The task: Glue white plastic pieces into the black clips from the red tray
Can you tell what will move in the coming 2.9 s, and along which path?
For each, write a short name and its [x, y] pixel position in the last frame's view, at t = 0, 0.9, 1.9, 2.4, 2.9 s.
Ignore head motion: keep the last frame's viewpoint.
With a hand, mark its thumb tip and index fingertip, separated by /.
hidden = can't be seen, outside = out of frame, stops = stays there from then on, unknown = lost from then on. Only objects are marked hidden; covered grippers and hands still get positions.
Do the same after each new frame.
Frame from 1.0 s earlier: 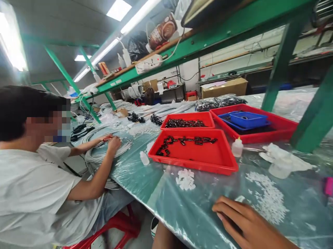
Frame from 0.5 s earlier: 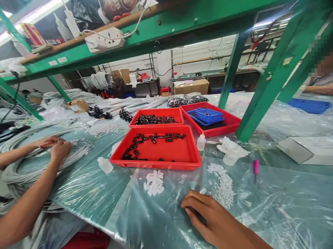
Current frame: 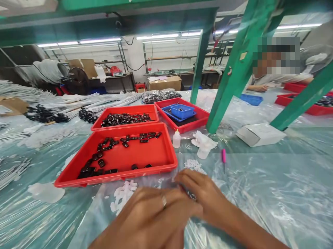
translucent squeeze glue bottle: [204, 150] [204, 150] [197, 152] [187, 163] [189, 168]
black plastic clip: hidden hidden [136, 155] [151, 148] [160, 157]
left hand: [194, 205]/[198, 204] [132, 160]/[130, 159] [136, 155]/[133, 154] [148, 150]/[155, 143] [155, 158]/[163, 156]
right hand: [184, 186]/[175, 185] [195, 149]/[208, 142] [194, 157]/[199, 153] [189, 169]/[188, 155] [192, 172]/[189, 161]

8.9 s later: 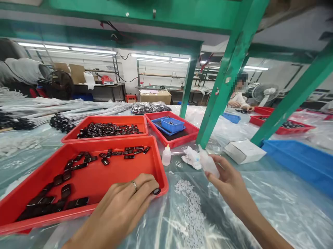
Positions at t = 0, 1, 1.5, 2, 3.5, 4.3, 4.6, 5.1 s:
translucent squeeze glue bottle: [208, 163] [199, 170] stops
black plastic clip: [156, 191] [109, 174] [114, 185] [105, 188] [127, 218] [118, 230] [124, 223] [128, 224]
small white plastic piece: hidden hidden hidden [132, 200] [128, 220] hidden hidden hidden
left hand: [146, 191]/[159, 186] [107, 174]/[116, 169] [117, 183]/[125, 183] [102, 194]/[124, 185] [132, 226]/[137, 225] [133, 223]/[115, 246] [138, 217]/[124, 235] [140, 224]/[130, 236]
right hand: [205, 166]/[207, 158] [167, 214]/[155, 215] unknown

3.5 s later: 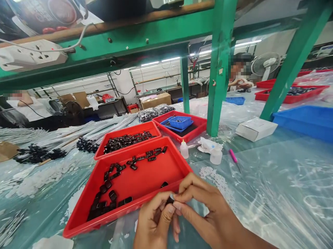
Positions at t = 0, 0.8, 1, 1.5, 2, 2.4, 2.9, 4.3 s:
black plastic clip: [170, 200] [165, 212] [167, 207] [171, 207] [171, 206] [173, 207] hidden [182, 209]
tiny white plastic insert: hidden hidden hidden hidden hidden hidden [192, 200] [183, 210]
left hand: [177, 201]/[178, 206] [175, 205]/[167, 224] [177, 200]/[170, 217] [180, 205]/[175, 216] [179, 206]/[175, 216] [184, 206]/[177, 210] unknown
right hand: [177, 200]/[175, 210] [211, 177]/[212, 180] [210, 177]/[209, 182] [211, 176]/[210, 181] [214, 179]/[214, 183] [214, 174]/[214, 183] [190, 194]/[193, 204] [185, 208]/[183, 219]

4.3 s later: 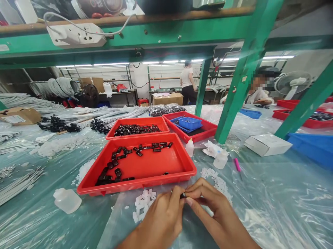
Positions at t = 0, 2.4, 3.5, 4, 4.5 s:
translucent squeeze glue bottle: [221, 159] [221, 159] [219, 160] [203, 164] [203, 183]
black plastic clip: hidden hidden [123, 170] [124, 165] [161, 174]
left hand: [179, 197]/[185, 198] [126, 152]/[123, 153] [126, 168]/[124, 168] [130, 162]/[126, 164] [158, 174]/[164, 172]

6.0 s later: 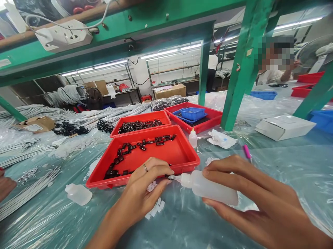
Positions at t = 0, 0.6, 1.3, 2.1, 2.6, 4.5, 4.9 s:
translucent squeeze glue bottle: [211, 187] [211, 190] [213, 193] [215, 196] [217, 195] hidden [231, 133]
black plastic clip: [170, 177] [170, 177] [171, 178] [172, 178] [171, 178] [176, 181] [170, 176]
left hand: [166, 178]/[175, 174] [166, 178]/[177, 175] [165, 177]/[175, 176] [167, 178]/[176, 175] [166, 179]/[175, 176] [170, 181]/[180, 179] [165, 179]/[172, 173]
right hand: [212, 192]/[205, 179] [212, 191]/[205, 178] [218, 197]/[206, 184] [222, 201]/[205, 190] [219, 194]/[209, 186] unknown

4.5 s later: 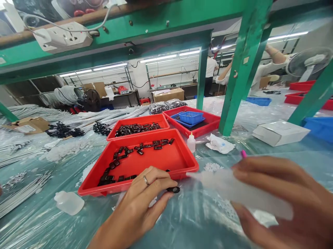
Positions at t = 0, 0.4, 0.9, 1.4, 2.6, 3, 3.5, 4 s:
translucent squeeze glue bottle: hidden [228, 139] [218, 151] stops
black plastic clip: [174, 190] [167, 183] [143, 160] [145, 162] [169, 184] [160, 183] [156, 190] [164, 186]
left hand: [167, 190]/[177, 188] [162, 187]/[169, 180] [144, 161]/[148, 161] [146, 165]/[150, 164] [172, 186]/[173, 190] [167, 181]/[167, 187] [167, 185]/[160, 190] [168, 186]/[169, 188]

